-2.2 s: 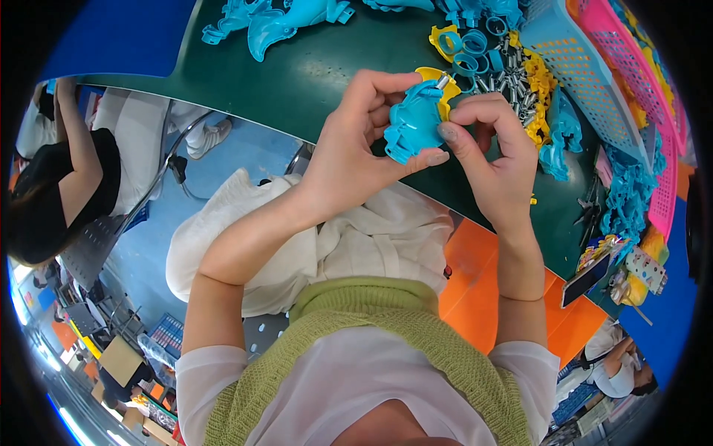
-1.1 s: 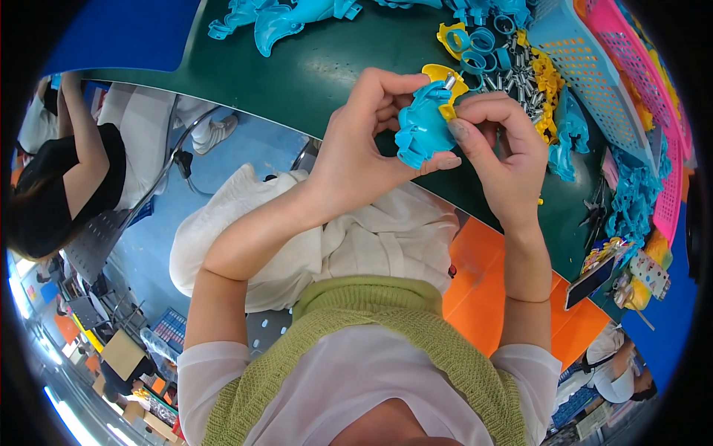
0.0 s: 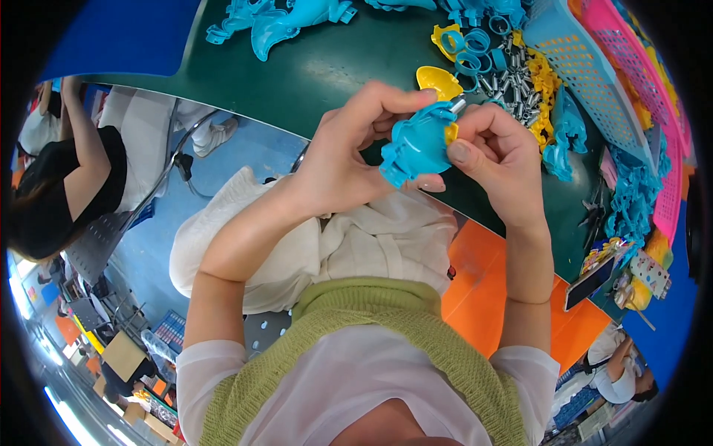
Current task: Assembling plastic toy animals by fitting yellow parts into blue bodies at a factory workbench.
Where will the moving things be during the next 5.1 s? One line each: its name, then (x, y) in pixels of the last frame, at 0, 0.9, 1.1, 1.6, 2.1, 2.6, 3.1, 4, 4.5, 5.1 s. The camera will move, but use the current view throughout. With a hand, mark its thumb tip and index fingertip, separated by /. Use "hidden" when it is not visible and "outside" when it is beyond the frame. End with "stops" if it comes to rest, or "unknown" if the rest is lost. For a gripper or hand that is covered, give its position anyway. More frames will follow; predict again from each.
blue dinosaur body half with metal spring: (419, 145) (405, 73) (414, 83) (412, 78) (394, 62) (425, 99) (435, 136) (436, 137) (435, 139) (424, 138)
yellow ridged spine piece: (451, 134) (443, 91) (444, 99) (444, 97) (420, 77) (449, 120) (460, 162) (456, 170) (453, 170) (445, 173)
yellow curved belly piece: (439, 81) hidden hidden hidden (441, 82) (507, 96) (454, 114) (452, 118) (449, 120) (447, 124)
left hand: (434, 189)/(436, 103) (398, 80)/(392, 39) (407, 92)/(407, 54) (403, 84)/(406, 53) (380, 60)/(385, 44) (428, 119)/(417, 77) (445, 168)/(434, 114) (438, 156)/(436, 115) (437, 159)/(432, 123) (431, 160)/(428, 126)
right hand: (453, 151)/(457, 136) (530, 102)/(533, 88) (505, 111)/(507, 101) (512, 96)/(514, 87) (454, 103)/(460, 77) (501, 95)/(510, 69) (462, 117)/(467, 93) (466, 126)/(469, 113) (464, 128)/(462, 111) (451, 137)/(448, 109)

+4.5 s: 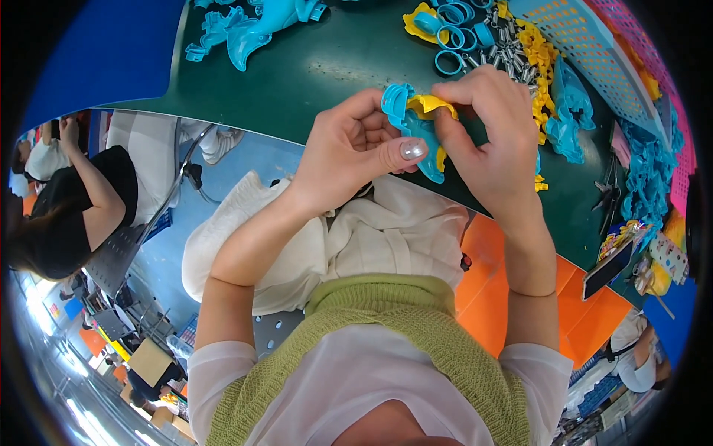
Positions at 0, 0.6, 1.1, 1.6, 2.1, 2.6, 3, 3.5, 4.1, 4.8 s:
blue dinosaur body half with metal spring: (418, 128) (406, 129) (406, 106) (416, 111) (411, 91) (415, 86) (412, 98) (436, 132) (414, 110) (423, 145)
yellow ridged spine piece: (441, 159) (432, 164) (440, 118) (449, 90) (412, 62) (417, 62) (418, 73) (454, 101) (428, 80) (436, 110)
yellow curved belly piece: (432, 106) (431, 111) (417, 77) (415, 108) (387, 94) (392, 89) (392, 101) (403, 126) (386, 108) (382, 137)
blue dinosaur body half: (567, 114) (567, 114) (567, 114) (567, 114) (567, 114) (569, 95) (632, 129) (462, 50) (449, 70) (500, 68)
left hand: (420, 150)/(415, 112) (413, 152)/(409, 116) (408, 129)/(397, 78) (416, 143)/(404, 79) (402, 113)/(391, 56) (402, 109)/(391, 58) (402, 119)/(394, 65) (400, 138)/(431, 83) (380, 125)/(412, 78) (381, 165)/(421, 93)
right hand: (450, 113)/(444, 96) (438, 124)/(429, 95) (454, 102)/(456, 44) (449, 108)/(445, 77) (609, 87)/(611, 76) (556, 136)/(573, 110) (637, 134)/(639, 126) (536, 98)/(526, 58) (494, 95)/(496, 58) (482, 116)/(509, 51)

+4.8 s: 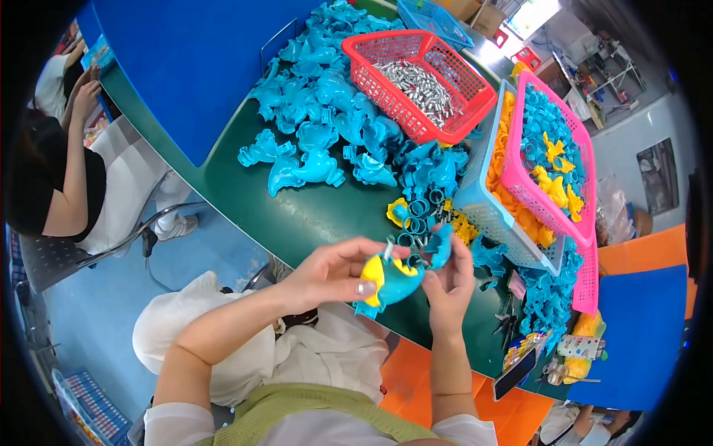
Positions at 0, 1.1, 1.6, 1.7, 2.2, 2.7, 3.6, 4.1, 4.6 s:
blue dinosaur body half with metal spring: (394, 285) (389, 262) (380, 251) (378, 251) (376, 256) (377, 249) (385, 257) (387, 261) hidden
yellow ridged spine piece: (405, 268) (408, 250) (400, 239) (399, 238) (395, 243) (396, 235) (400, 242) (403, 245) hidden
yellow curved belly piece: (372, 278) (383, 275) (381, 265) (380, 265) (381, 269) (381, 263) (383, 274) (384, 276) hidden
blue dinosaur body half: (440, 246) (413, 259) (411, 254) (417, 252) (407, 261) stops
left hand: (374, 292)/(396, 257) (378, 289)/(397, 246) (384, 286)/(383, 232) (384, 285)/(385, 234) (380, 291)/(377, 238) (382, 282)/(380, 232) (379, 289)/(389, 239) (377, 291)/(393, 243) unknown
right hand: (423, 273)/(446, 234) (415, 278)/(428, 241) (394, 283)/(422, 234) (406, 280)/(430, 232) (402, 289)/(419, 244) (409, 274)/(419, 234) (400, 290)/(413, 234) stops

